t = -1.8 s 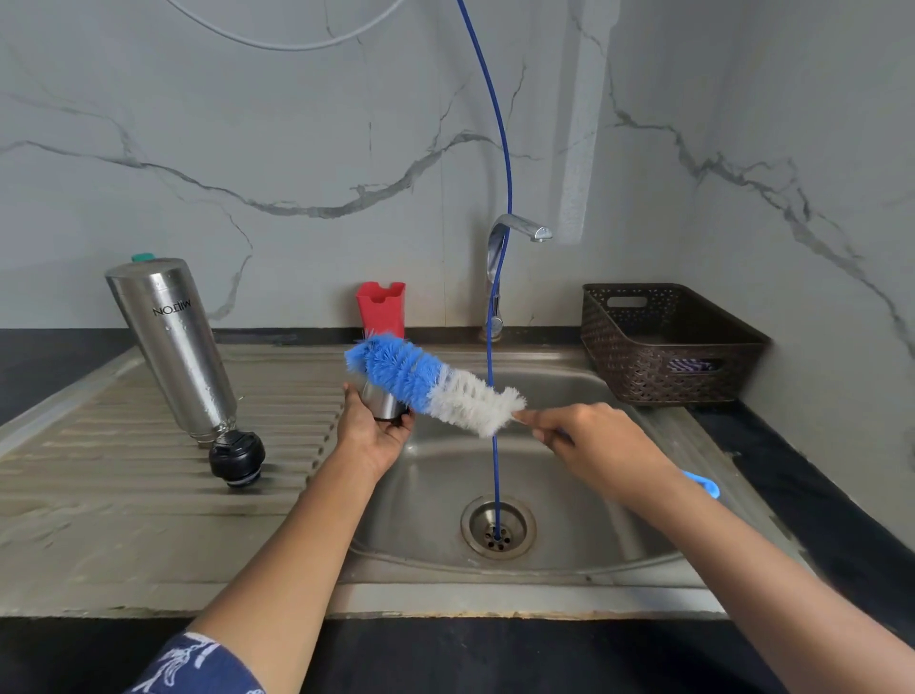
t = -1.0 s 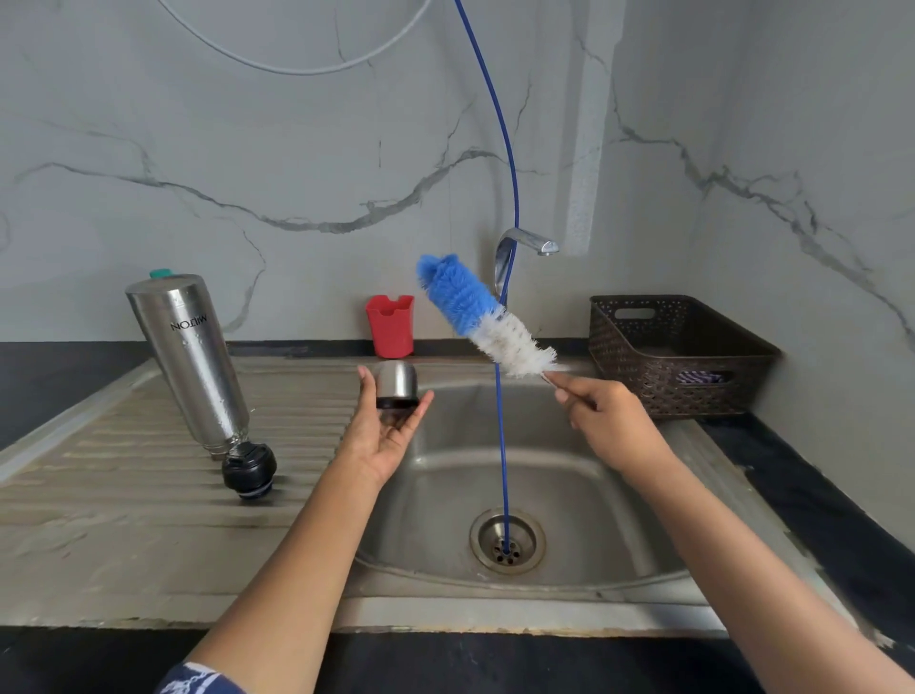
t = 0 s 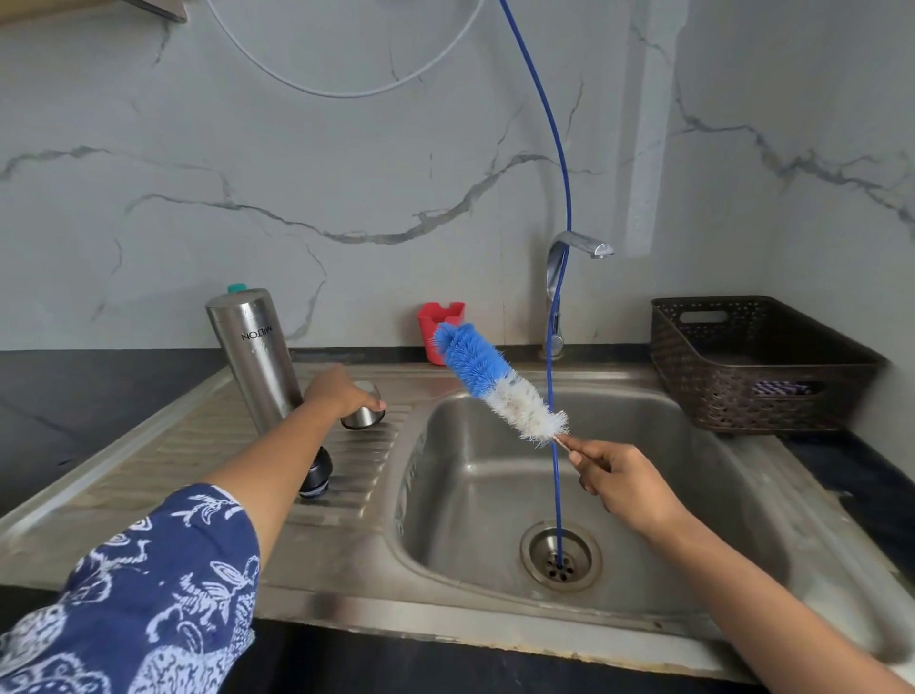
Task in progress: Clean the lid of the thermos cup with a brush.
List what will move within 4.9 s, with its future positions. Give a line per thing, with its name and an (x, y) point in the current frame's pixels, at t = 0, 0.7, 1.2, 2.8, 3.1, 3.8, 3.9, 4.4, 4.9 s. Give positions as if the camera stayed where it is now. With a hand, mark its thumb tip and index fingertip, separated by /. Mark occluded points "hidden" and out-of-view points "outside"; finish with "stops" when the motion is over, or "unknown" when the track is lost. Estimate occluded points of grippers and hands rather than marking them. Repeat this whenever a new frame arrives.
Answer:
blue and white bottle brush: (523, 408) (515, 416) (517, 424) hidden (462, 251) (500, 276) (519, 327) (546, 428) (540, 431)
black thermos stopper: (316, 472) (316, 472) (314, 468) (394, 397) (406, 400) (413, 404) (415, 403) (432, 407) (428, 410)
left hand: (389, 409)/(345, 384) (384, 414)/(343, 379) (343, 491)/(311, 440) (400, 383)/(406, 394) (410, 394)/(411, 398) (422, 403)/(418, 406) (421, 399)/(416, 404) (433, 395)/(430, 403) (429, 393)/(425, 405)

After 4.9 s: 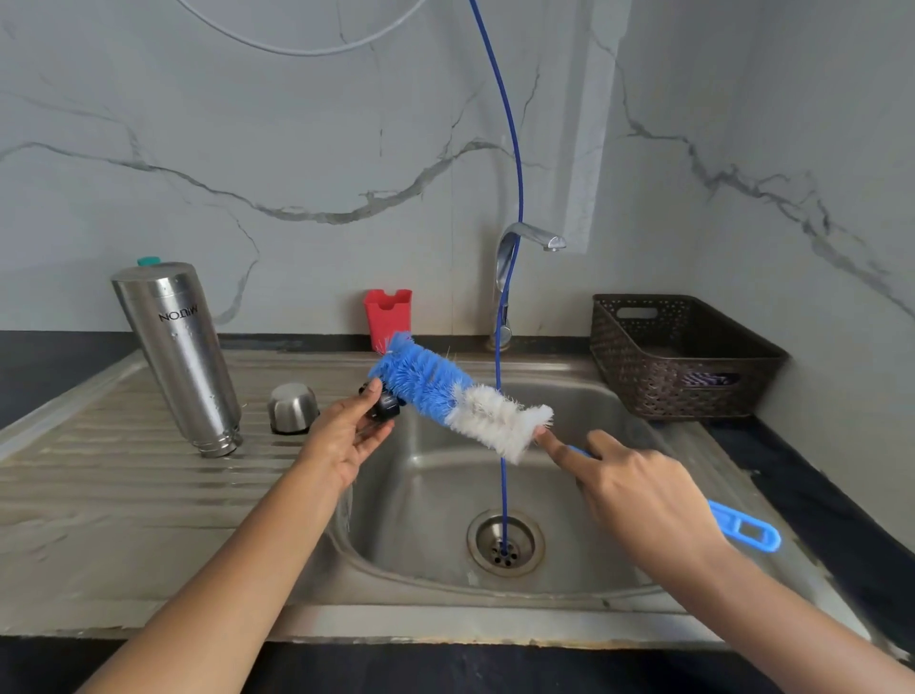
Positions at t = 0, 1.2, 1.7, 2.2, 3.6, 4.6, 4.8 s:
blue and white bottle brush: (496, 421) (528, 428) (507, 423) (493, 439) (508, 425) (524, 404) (551, 379)
black thermos stopper: (382, 401) (388, 403) (393, 399) (386, 375) (401, 392) (405, 399) (401, 391)
left hand: (380, 383)/(376, 396) (406, 421)/(382, 385) (397, 393)/(396, 396) (397, 395)/(366, 373) (383, 383)/(421, 398) (387, 386)/(427, 407) (381, 386)/(413, 400)
right hand: (613, 523)/(558, 449) (610, 443)/(562, 426) (585, 455)/(538, 421) (560, 475)/(530, 459) (575, 471)/(544, 458) (592, 446)/(560, 435) (613, 433)/(590, 403)

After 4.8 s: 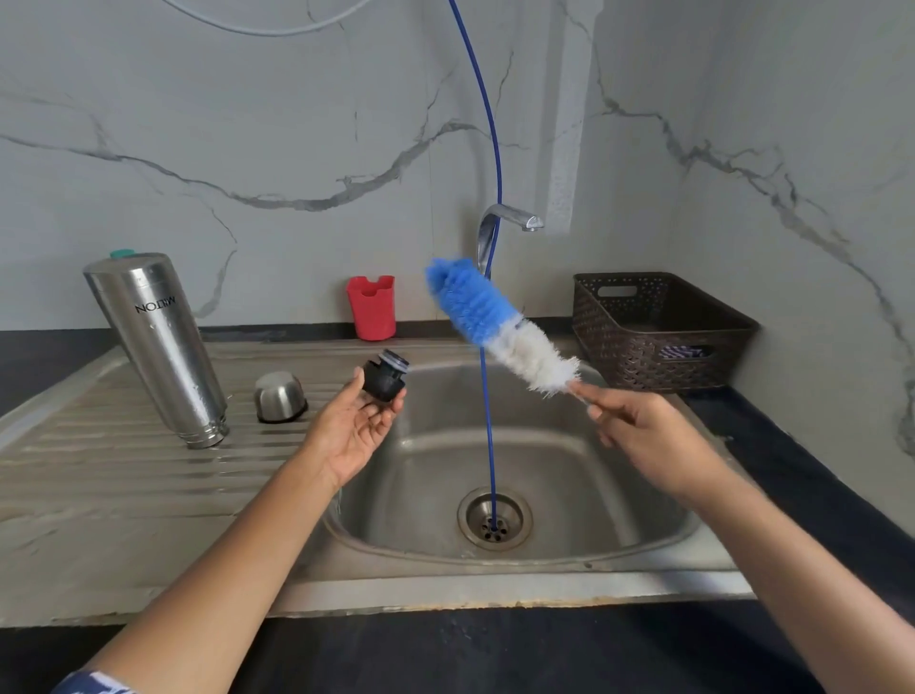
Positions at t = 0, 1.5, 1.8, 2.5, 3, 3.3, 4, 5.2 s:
blue and white bottle brush: (530, 356) (503, 389) (485, 403) (520, 362) (496, 378) (505, 384) (507, 391) (506, 400)
black thermos stopper: (385, 375) (390, 376) (381, 384) (380, 367) (363, 373) (377, 383) (388, 386) (407, 393)
left hand: (365, 370)/(397, 383) (377, 371)/(390, 377) (374, 372)/(382, 376) (370, 370)/(372, 366) (367, 382)/(368, 373) (375, 375)/(382, 369) (378, 389)/(374, 387) (407, 407)/(395, 377)
right hand: (591, 405)/(569, 378) (566, 425)/(537, 402) (559, 437)/(516, 401) (582, 408)/(550, 381) (551, 418)/(529, 396) (560, 424)/(536, 402) (565, 435)/(538, 410) (578, 422)/(537, 401)

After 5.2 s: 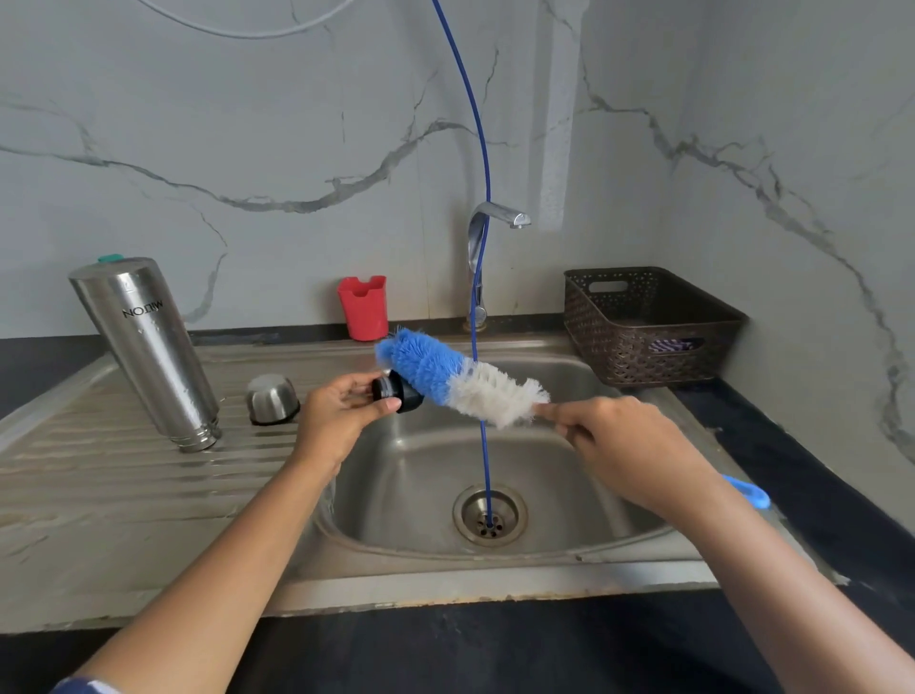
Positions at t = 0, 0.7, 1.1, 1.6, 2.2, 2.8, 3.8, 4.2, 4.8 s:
blue and white bottle brush: (495, 395) (494, 396) (469, 388) (458, 403) (485, 411) (477, 413) (487, 398) (514, 336) (426, 289)
black thermos stopper: (397, 391) (402, 386) (369, 371) (356, 375) (360, 361) (368, 362) (382, 374) (391, 366) (407, 377)
left hand: (398, 405)/(385, 375) (398, 400)/(386, 378) (361, 376)/(363, 380) (352, 372)/(354, 380) (353, 374)/(348, 374) (359, 375)/(356, 376) (362, 379)/(391, 389) (374, 383)/(375, 370) (396, 406)/(387, 373)
right hand: (566, 415)/(525, 395) (561, 416)/(523, 400) (534, 432)/(500, 396) (528, 434)/(490, 396) (550, 441)/(522, 421) (540, 449)/(511, 438) (550, 437)/(520, 428) (557, 387)/(538, 373) (426, 354)/(436, 370)

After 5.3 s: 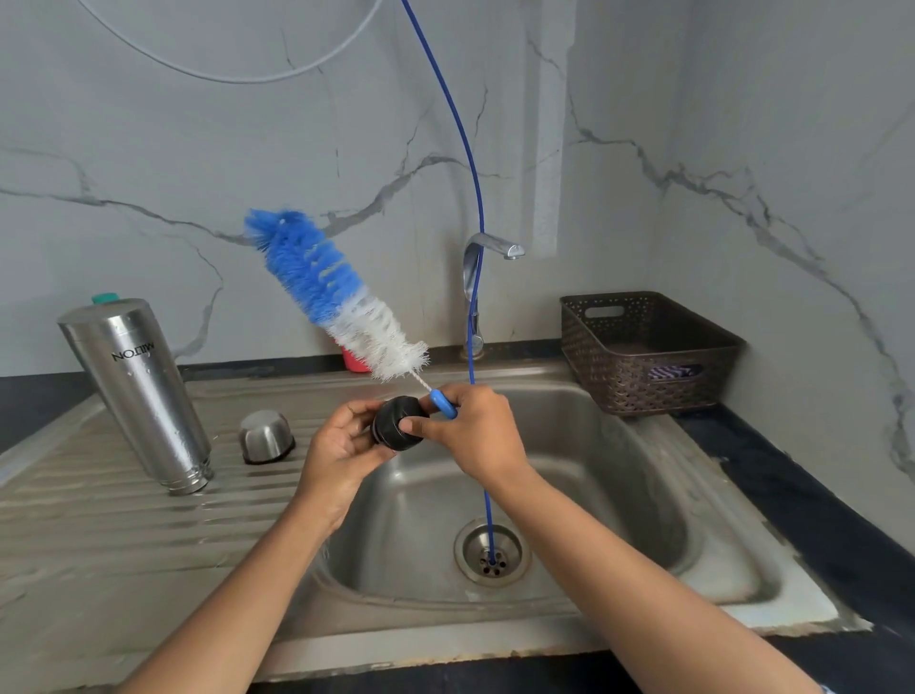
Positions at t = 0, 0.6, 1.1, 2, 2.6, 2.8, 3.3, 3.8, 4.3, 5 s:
blue and white bottle brush: (376, 338) (402, 335) (392, 334) (410, 331) (429, 340) (468, 381) (484, 428) (478, 430) (473, 424) (513, 392)
black thermos stopper: (397, 422) (398, 418) (403, 423) (410, 417) (387, 422) (370, 415) (375, 420) (369, 420) (381, 422) (376, 418)
left hand: (393, 450)/(385, 410) (392, 443)/(388, 401) (394, 447)/(391, 408) (410, 444)/(388, 394) (411, 445)/(384, 406) (390, 433)/(363, 409) (399, 435)/(371, 409) (395, 435)/(365, 407) (406, 439)/(378, 408) (395, 439)/(368, 407)
right hand: (402, 421)/(421, 414) (408, 402)/(422, 409) (427, 401)/(442, 432) (443, 401)/(457, 429) (476, 371)/(472, 399) (539, 413)/(509, 385) (556, 447)/(522, 432) (545, 449)/(517, 434) (541, 449)/(509, 428) (574, 425)/(542, 402)

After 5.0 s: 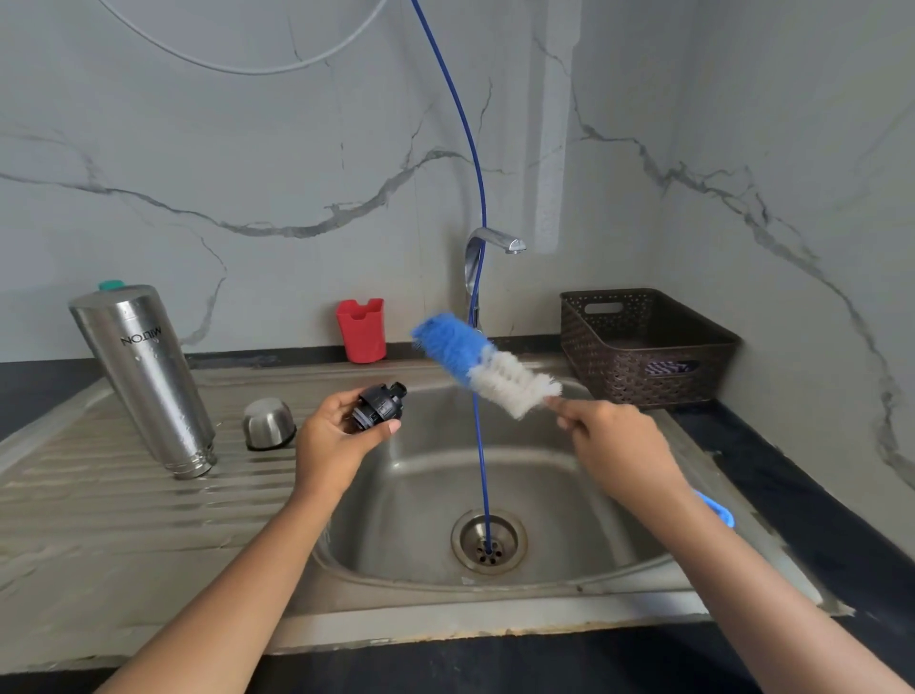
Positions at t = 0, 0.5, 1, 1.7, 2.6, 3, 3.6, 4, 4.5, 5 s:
blue and white bottle brush: (512, 384) (497, 399) (477, 423) (461, 416) (469, 386) (431, 317) (400, 338) (394, 353) (382, 340) (348, 212)
black thermos stopper: (377, 406) (376, 408) (373, 408) (375, 408) (355, 395) (369, 397) (271, 391) (216, 446) (219, 469) (226, 462)
left hand: (396, 428)/(370, 396) (397, 427)/(371, 398) (394, 423)/(364, 400) (393, 426)/(367, 398) (369, 412)/(348, 392) (390, 419)/(365, 393) (295, 410)/(261, 382) (252, 457)/(223, 431) (250, 483)/(221, 456) (252, 477)/(219, 448)
right hand: (571, 416)/(541, 393) (563, 442)/(528, 404) (542, 452)/(506, 414) (521, 448)/(491, 427) (524, 419)/(502, 400) (442, 374)/(453, 394) (414, 397)/(421, 409) (436, 404)/(417, 411) (431, 389)/(419, 403) (397, 163)/(384, 164)

